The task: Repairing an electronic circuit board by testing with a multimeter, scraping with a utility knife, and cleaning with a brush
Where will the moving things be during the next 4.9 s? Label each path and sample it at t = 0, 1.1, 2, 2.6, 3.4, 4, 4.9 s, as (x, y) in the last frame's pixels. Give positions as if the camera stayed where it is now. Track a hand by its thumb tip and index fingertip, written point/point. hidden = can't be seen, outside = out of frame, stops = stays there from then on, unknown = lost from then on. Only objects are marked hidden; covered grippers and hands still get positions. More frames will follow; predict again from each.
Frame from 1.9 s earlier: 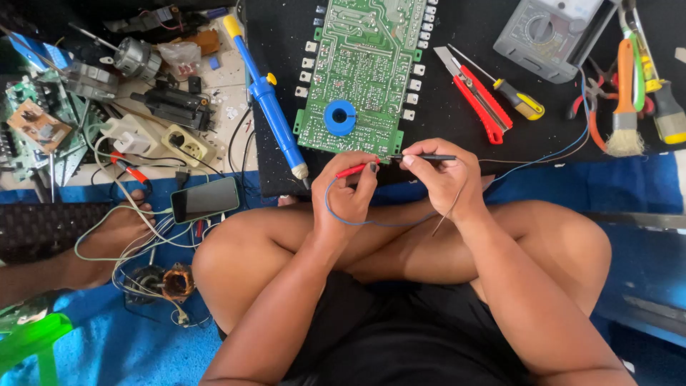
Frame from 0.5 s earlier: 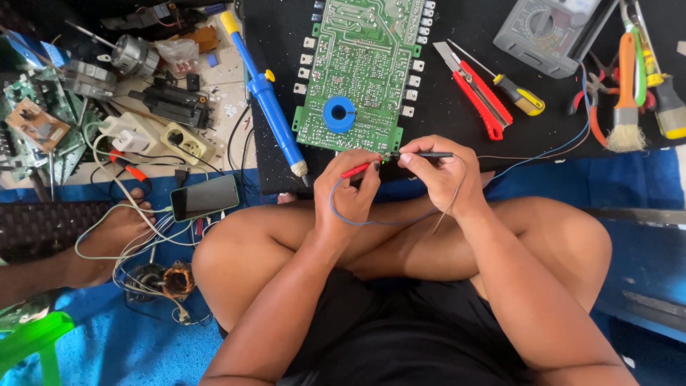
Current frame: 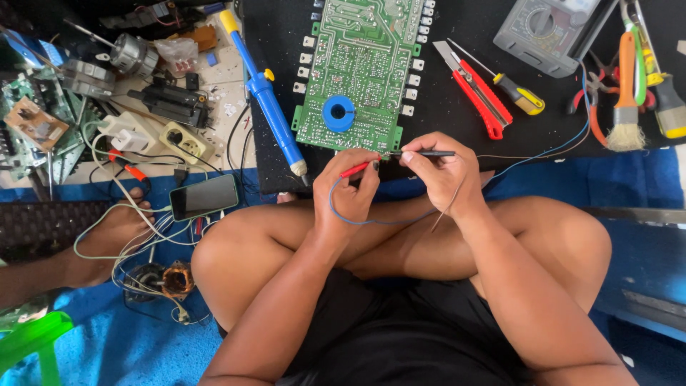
red multimeter probe: (356, 169) (353, 163) (354, 161) (419, 233) hidden hidden hidden
black multimeter probe: (431, 153) (406, 192) (412, 179) hidden hidden hidden hidden
red utility knife: (477, 93) (477, 93) (477, 93) (480, 80) (569, 57) (625, 54) (622, 118)
blue solder spool: (338, 113) (338, 113) (338, 113) (338, 113) (318, 75) (456, 20) (449, 102)
green circuit board: (360, 65) (360, 65) (360, 65) (360, 65) (360, 65) (360, 65) outside
left hand: (375, 162)/(378, 156) (374, 150)/(376, 144) (374, 149)/(375, 142) (405, 199)/(431, 200) (341, 101)/(318, 62) (455, 42)/outside (343, 113)/(320, 70)
right hand: (405, 154)/(406, 151) (394, 172)/(390, 171) (398, 160)/(395, 162) (500, 101)/(511, 87) (625, 60)/(612, 27) (647, 47)/(648, 11) (554, 75)/(588, 53)

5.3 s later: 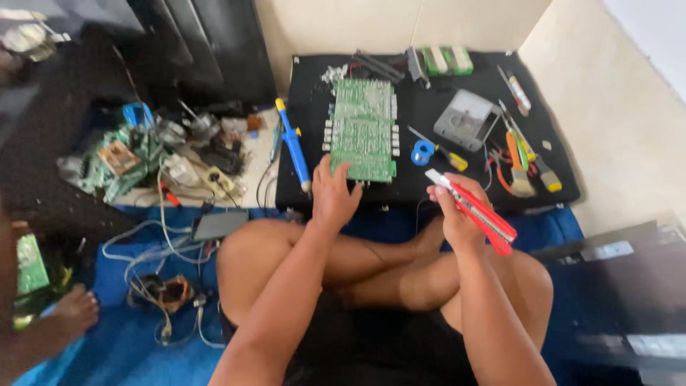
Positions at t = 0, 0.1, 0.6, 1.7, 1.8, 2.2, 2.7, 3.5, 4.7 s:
red utility knife: (476, 212) (469, 231) (445, 229) (410, 214) (410, 216) (412, 217) (413, 215) stops
left hand: (361, 187)/(349, 165) (369, 194)/(352, 169) (387, 205)/(372, 179) (389, 206)/(380, 184) stops
right hand: (440, 189)/(448, 180) (433, 203)/(442, 197) (414, 209)/(426, 206) (401, 218)/(405, 208) stops

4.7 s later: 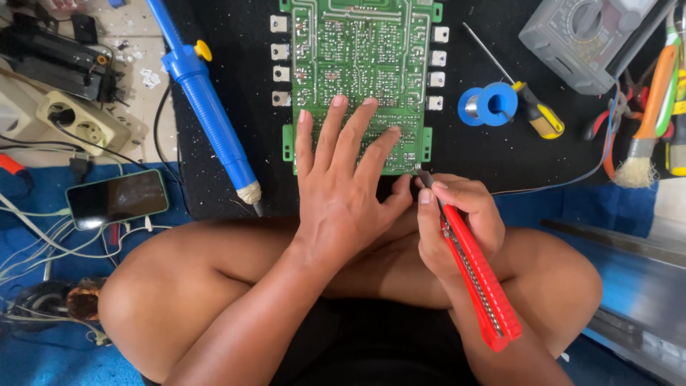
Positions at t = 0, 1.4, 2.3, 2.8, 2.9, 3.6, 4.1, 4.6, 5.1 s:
red utility knife: (474, 266) (464, 260) (468, 264) (464, 258) (476, 264) (468, 262) (465, 259) (485, 250) (603, 172)
green circuit board: (360, 47) (360, 48) (360, 47) (360, 47) (358, 47) (359, 46) (359, 48) (358, 46) (365, 64)
left hand: (401, 173)/(393, 128) (401, 173)/(394, 128) (400, 173)/(393, 128) (400, 172)/(392, 127) (398, 171)/(391, 126) (399, 171)/(392, 128) (397, 172)/(392, 128) (399, 170)/(391, 125) (406, 187)/(402, 151)
right hand: (422, 191)/(438, 191) (420, 187)/(435, 189) (423, 189)/(436, 192) (423, 184)/(437, 186) (428, 188)/(447, 189) (423, 188)/(439, 189) (423, 184)/(437, 188) (432, 180)/(451, 175) (524, 158)/(541, 164)

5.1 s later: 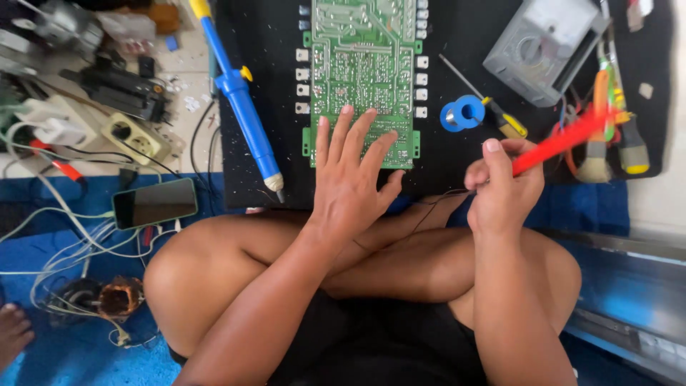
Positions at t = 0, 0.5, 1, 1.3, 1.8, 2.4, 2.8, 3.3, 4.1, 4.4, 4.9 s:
red utility knife: (552, 145) (561, 144) (588, 99) (579, 105) hidden hidden hidden hidden (599, 95) stops
green circuit board: (361, 66) (345, 46) stops
grey analog multimeter: (543, 45) (543, 45) (543, 45) (543, 45) (543, 45) (534, 27) (523, 51) (510, 53) (529, 30) (523, 39) (531, 25)
left hand: (398, 165)/(392, 131) (402, 243)/(407, 232) (375, 236)/(369, 217) (374, 230)/(368, 221) (373, 230)/(370, 224) (397, 239)/(386, 211) (399, 242)/(387, 214) (396, 241)/(384, 212) (397, 232)/(391, 200) (400, 233)/(396, 195) (401, 227)/(397, 193)
right hand: (490, 141)/(506, 146) (540, 140)/(547, 132) (574, 131)/(580, 128) (550, 129)/(576, 125) (517, 64)/(524, 63) (522, 46)/(538, 50) (538, 62)/(535, 65) (520, 65)/(524, 59) (542, 49)/(537, 45) (552, 52)/(559, 45) (513, 59)/(518, 47)

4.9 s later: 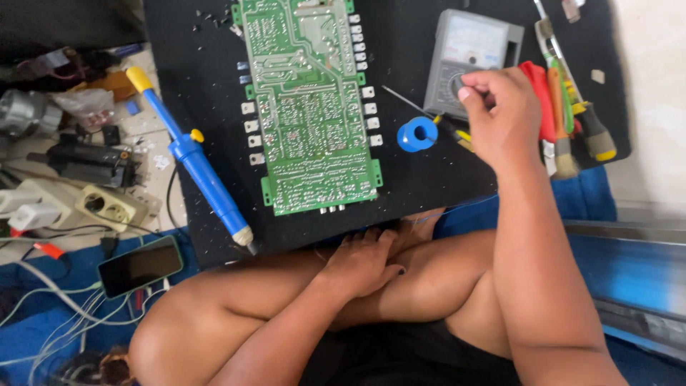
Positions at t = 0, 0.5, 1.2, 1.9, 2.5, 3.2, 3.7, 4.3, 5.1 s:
red multimeter probe: hidden hidden hidden hidden hidden hidden hidden (235, 223) (278, 177)
black multimeter probe: hidden hidden hidden hidden hidden hidden (394, 228) (479, 185) (386, 200)
grey analog multimeter: (472, 64) (472, 65) (472, 78) (475, 50) stops
left hand: (398, 267)/(389, 233) (397, 267)/(387, 234) (395, 266)/(394, 247) (367, 259)/(366, 246) (353, 203)/(360, 192) (370, 262)/(390, 255) (390, 356)/(410, 340) (247, 215)/(227, 185) (297, 176)/(290, 167)
right hand: (465, 94)/(467, 83) (460, 89)/(473, 91) (463, 92)/(478, 89) (405, 233)/(380, 207) (425, 155)/(425, 139) (460, 193)/(464, 175) (381, 239)/(373, 207) (455, 168)/(431, 159) (360, 189)/(368, 180)

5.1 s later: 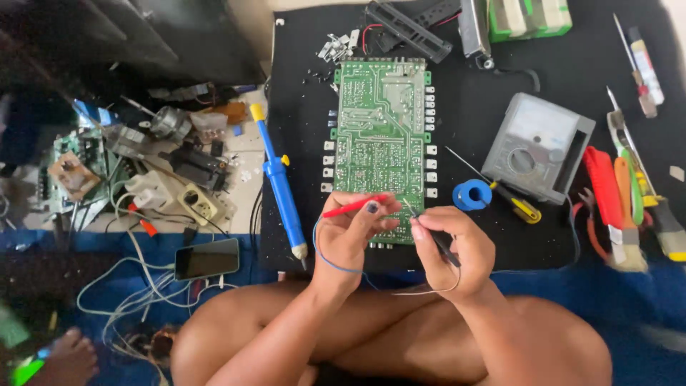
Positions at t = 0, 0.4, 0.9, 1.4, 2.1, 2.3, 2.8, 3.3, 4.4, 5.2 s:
red multimeter probe: (356, 206) (361, 213) (358, 219) (344, 225) (333, 229) (334, 227) (337, 228) (339, 227) (340, 230) (344, 224)
black multimeter probe: (438, 241) (437, 240) (434, 247) (422, 252) (396, 253) (397, 252) (399, 253) (400, 253) (401, 257) (441, 256)
grey analog multimeter: (538, 147) (538, 147) (538, 147) (538, 147) (538, 147) (538, 147) (536, 132) (535, 127) (538, 134) (546, 137)
left hand: (371, 208)/(366, 200) (376, 215)/(369, 206) (375, 220)/(371, 206) (373, 224)/(361, 215) (367, 224)/(354, 219) (367, 223)/(354, 216) (371, 224)/(359, 217) (374, 224)/(362, 217) (374, 228)/(362, 221) (371, 218)/(368, 208)
right hand: (418, 228)/(426, 221) (414, 225)/(423, 219) (408, 232)/(417, 226) (400, 243)/(407, 237) (490, 170)/(555, 123) (569, 154)/(621, 130) (564, 159)/(577, 140) (514, 153)/(563, 123) (555, 147)/(566, 142) (415, 240)/(412, 224)

